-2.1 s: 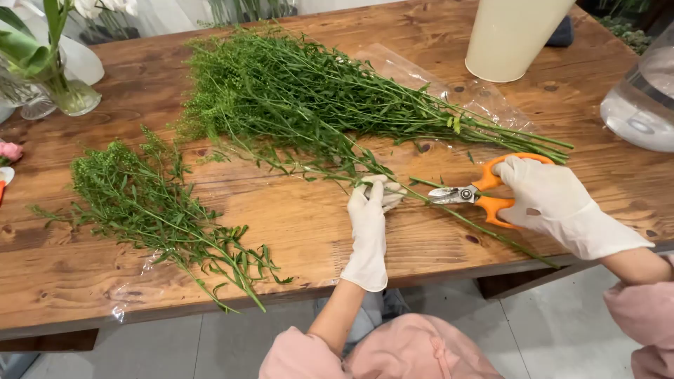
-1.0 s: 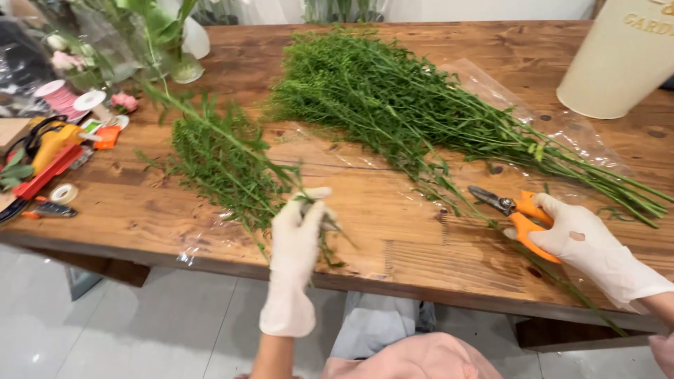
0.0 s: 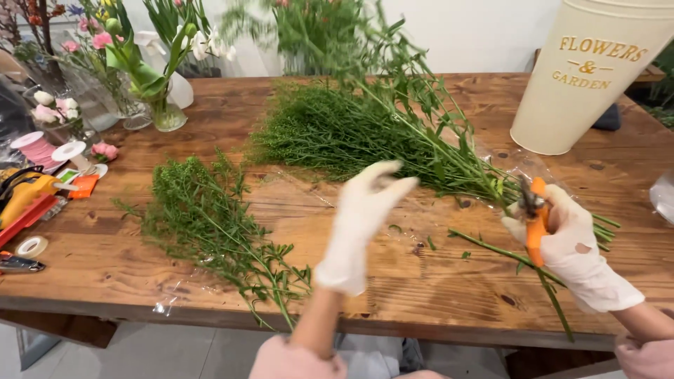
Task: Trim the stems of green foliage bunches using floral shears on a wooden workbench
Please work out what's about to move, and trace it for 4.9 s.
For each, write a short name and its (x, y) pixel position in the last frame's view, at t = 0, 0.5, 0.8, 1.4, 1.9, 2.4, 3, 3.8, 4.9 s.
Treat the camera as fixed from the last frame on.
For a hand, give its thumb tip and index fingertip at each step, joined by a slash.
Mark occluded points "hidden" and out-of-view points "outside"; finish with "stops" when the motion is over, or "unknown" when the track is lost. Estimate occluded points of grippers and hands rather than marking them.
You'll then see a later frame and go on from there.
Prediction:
orange-handled floral shears: (536, 219) (529, 227) (502, 237) (451, 234) (489, 210) (488, 211) (497, 228) (450, 228) (508, 206)
long branching green stem: (453, 158) (441, 199) (437, 200) (416, 199) (454, 186) (453, 185) (434, 205) (422, 189) (456, 176)
thin green sprig: hidden (393, 116) (390, 121) (358, 116) (141, 190) hidden hidden hidden hidden
leafy green sprig: hidden hidden hidden hidden hidden hidden (372, 140) (340, 126) hidden
left hand: (415, 181)/(403, 164) (439, 172)/(435, 179) (436, 175)/(431, 180) (408, 171)/(409, 171) (219, 230)/(225, 225) (364, 189)/(359, 185) (411, 170)/(410, 174) (371, 164)/(365, 161) (424, 151)/(409, 141)
right hand: (505, 221)/(521, 205) (527, 238)/(533, 212) (497, 248)/(517, 226) (431, 237)/(437, 234) (471, 214)/(479, 202) (461, 216)/(477, 198) (491, 241)/(518, 226) (441, 236)/(443, 229) (472, 211)/(487, 196)

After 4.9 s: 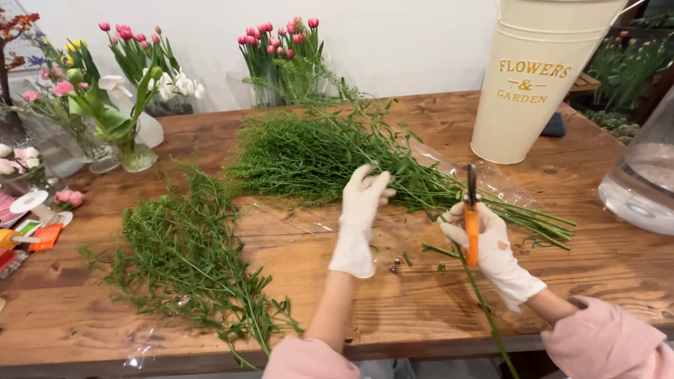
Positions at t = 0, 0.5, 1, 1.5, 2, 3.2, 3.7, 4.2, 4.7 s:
orange-handled floral shears: (472, 219) (469, 220) (461, 219) (453, 229) (443, 232) (472, 271) (477, 265) (488, 227) (487, 191)
long branching green stem: (421, 195) (421, 187) (410, 210) (402, 206) (402, 200) (345, 184) (340, 184) (215, 221) (198, 269)
leafy green sprig: hidden (360, 108) (356, 134) (328, 127) (204, 247) hidden hidden hidden hidden
left hand: (388, 175)/(374, 166) (397, 167)/(399, 163) (385, 174)/(388, 171) (363, 176)/(364, 169) (238, 302)/(214, 300) (338, 165)/(350, 174) (337, 168)/(348, 176) (220, 196)/(234, 199) (211, 256)/(185, 285)
right hand: (440, 227)/(452, 211) (462, 238)/(466, 209) (475, 242)/(477, 206) (451, 243)/(459, 226) (441, 247)/(436, 231) (468, 242)/(447, 288) (461, 241)/(463, 278) (469, 232)/(476, 243) (479, 192)/(493, 192)

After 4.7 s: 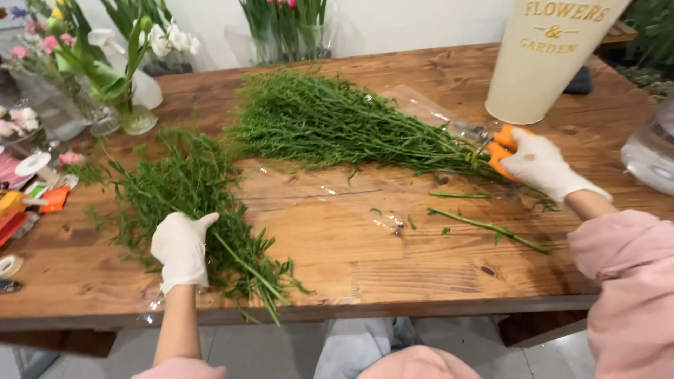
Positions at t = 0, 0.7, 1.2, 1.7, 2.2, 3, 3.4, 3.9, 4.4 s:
orange-handled floral shears: (499, 147) (542, 109) (519, 179) (516, 207) (634, 137) (469, 227) (469, 196) (459, 189) (453, 187)
branching green stem with yellowish leaf: hidden (437, 50) (398, 100) (389, 165) (476, 12) (382, 161) (379, 154) (382, 155) (373, 151)
leafy green sprig: hidden hidden hidden hidden hidden hidden hidden (319, 103) (309, 94)
left hand: (218, 212)/(194, 239) (348, 145)/(343, 151) (434, 123)/(431, 118) (398, 187)/(391, 184) (425, 101)/(432, 101) (386, 162)/(366, 154) (385, 163)/(369, 160) (389, 150)/(387, 147) (390, 151)/(388, 148)
right hand: (490, 149)/(505, 149) (535, 121)/(542, 110) (509, 198)/(508, 171) (519, 227)/(513, 204) (587, 131)/(636, 123) (473, 246)/(474, 210) (470, 211)/(474, 181) (463, 206)/(470, 180) (458, 204)/(468, 185)

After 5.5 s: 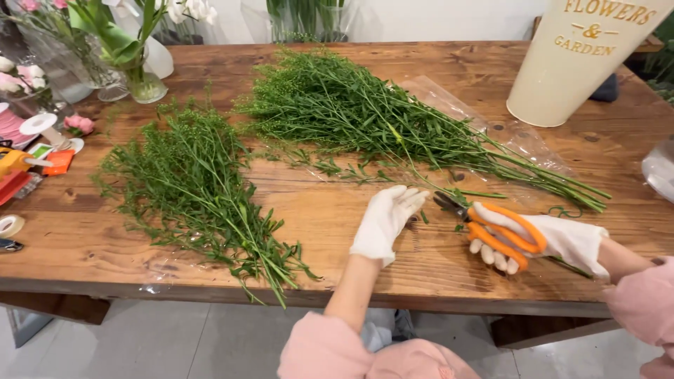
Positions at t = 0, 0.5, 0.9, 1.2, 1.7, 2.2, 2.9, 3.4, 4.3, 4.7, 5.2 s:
orange-handled floral shears: (490, 226) (486, 221) (481, 217) (484, 214) (482, 201) (497, 213) (483, 203) (455, 204) (524, 194) (516, 189) (507, 185)
branching green stem with yellowish leaf: (398, 153) (398, 154) (393, 150) (394, 143) (394, 143) (399, 148) (396, 151) (383, 148) (412, 85) (400, 122) (413, 106)
leafy green sprig: (342, 171) (337, 147) (335, 146) (308, 136) (205, 186) hidden hidden hidden hidden hidden hidden
leafy green sprig: hidden hidden hidden hidden hidden hidden (381, 67) (215, 196) hidden hidden hidden
left hand: (404, 184)/(402, 177) (398, 167)/(402, 168) (394, 170)/(399, 171) (374, 173)/(381, 167) (245, 233)/(226, 228) (442, 167)/(427, 159) (426, 145)/(431, 140) (267, 251)/(270, 244) (412, 131)/(410, 122) (416, 137)/(409, 139) (432, 122)/(434, 115)
right hand: (480, 200)/(472, 246) (470, 196)/(466, 245) (467, 197)/(469, 239) (472, 209)/(475, 237) (476, 215)/(476, 207) (484, 231)/(487, 207) (482, 213)/(473, 204) (454, 214)/(451, 196) (503, 204)/(506, 176) (509, 195)/(515, 198) (507, 196)/(509, 202)

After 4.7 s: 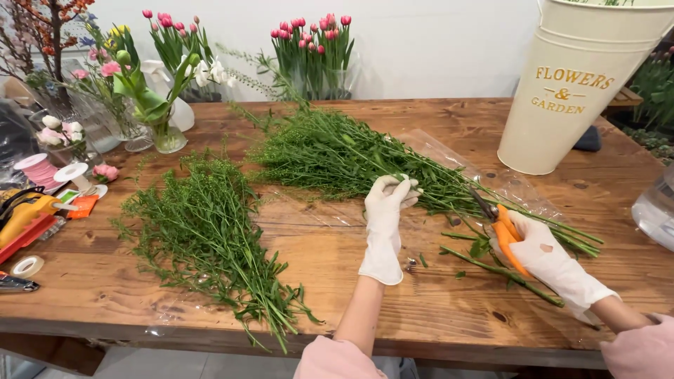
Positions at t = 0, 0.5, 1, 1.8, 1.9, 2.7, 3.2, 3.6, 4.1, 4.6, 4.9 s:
orange-handled floral shears: (503, 230) (494, 226) (501, 225) (510, 225) (511, 230) (496, 230) (487, 235) (486, 235) (540, 263) (535, 286) (538, 289)
branching green stem with yellowish leaf: (390, 168) (399, 155) (403, 171) (396, 171) (396, 171) (390, 176) (392, 198) (392, 198) (392, 198) (388, 206) (385, 200)
leafy green sprig: hidden hidden hidden (334, 130) (334, 130) (335, 151) (321, 165) (218, 208) (226, 238) hidden hidden
left hand: (407, 181)/(401, 184) (421, 168)/(423, 162) (412, 176)/(413, 166) (412, 167)/(421, 156) (409, 165)/(418, 155) (414, 189)/(415, 179) (382, 204)/(374, 186) (261, 273)/(240, 241) (250, 289)/(222, 273) (410, 221)/(400, 221) (400, 221)/(389, 213)
right hand: (498, 235)/(503, 238) (495, 236)/(498, 241) (500, 229)/(505, 238) (483, 235)/(504, 235) (497, 226)/(494, 254) (471, 221)/(486, 243) (464, 232)/(483, 257) (468, 231)/(479, 249) (526, 249)/(527, 282) (529, 256)/(523, 311) (533, 256)/(522, 317)

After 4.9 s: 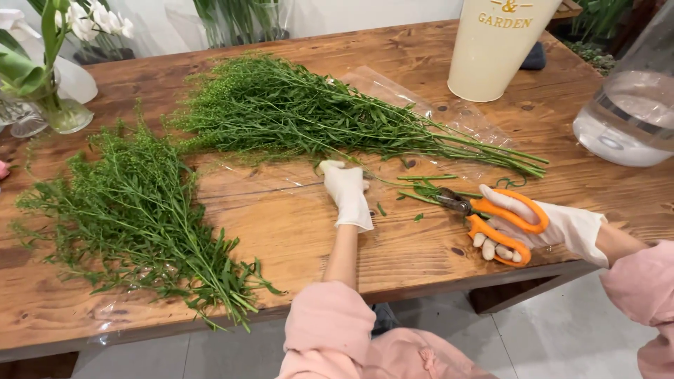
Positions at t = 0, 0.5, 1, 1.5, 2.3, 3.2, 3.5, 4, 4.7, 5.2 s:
orange-handled floral shears: (490, 219) (484, 215) (475, 203) (483, 155) (438, 186) (456, 122) (530, 53) (601, 74) (633, 106) (464, 149)
branching green stem with yellowish leaf: (326, 156) (334, 152) (336, 148) (337, 143) (137, 179) hidden hidden hidden hidden hidden
forked leafy green stem: hidden hidden hidden hidden hidden (407, 129) outside outside outside (338, 89)
left hand: (352, 172)/(340, 166) (360, 163)/(348, 158) (359, 148)/(342, 152) (359, 138)/(339, 143) (211, 161)/(174, 155) (259, 210)/(258, 214) (308, 196)/(308, 201) (382, 99)/(389, 88) (402, 89)/(401, 83) (388, 119)/(385, 114)
right hand: (484, 188)/(476, 247) (482, 183)/(464, 243) (470, 176)/(455, 224) (447, 176)/(458, 164) (439, 197)/(455, 188) (457, 126)/(469, 119) (494, 74)/(518, 62) (550, 77)/(581, 72) (578, 106)/(605, 100) (444, 161)/(455, 143)

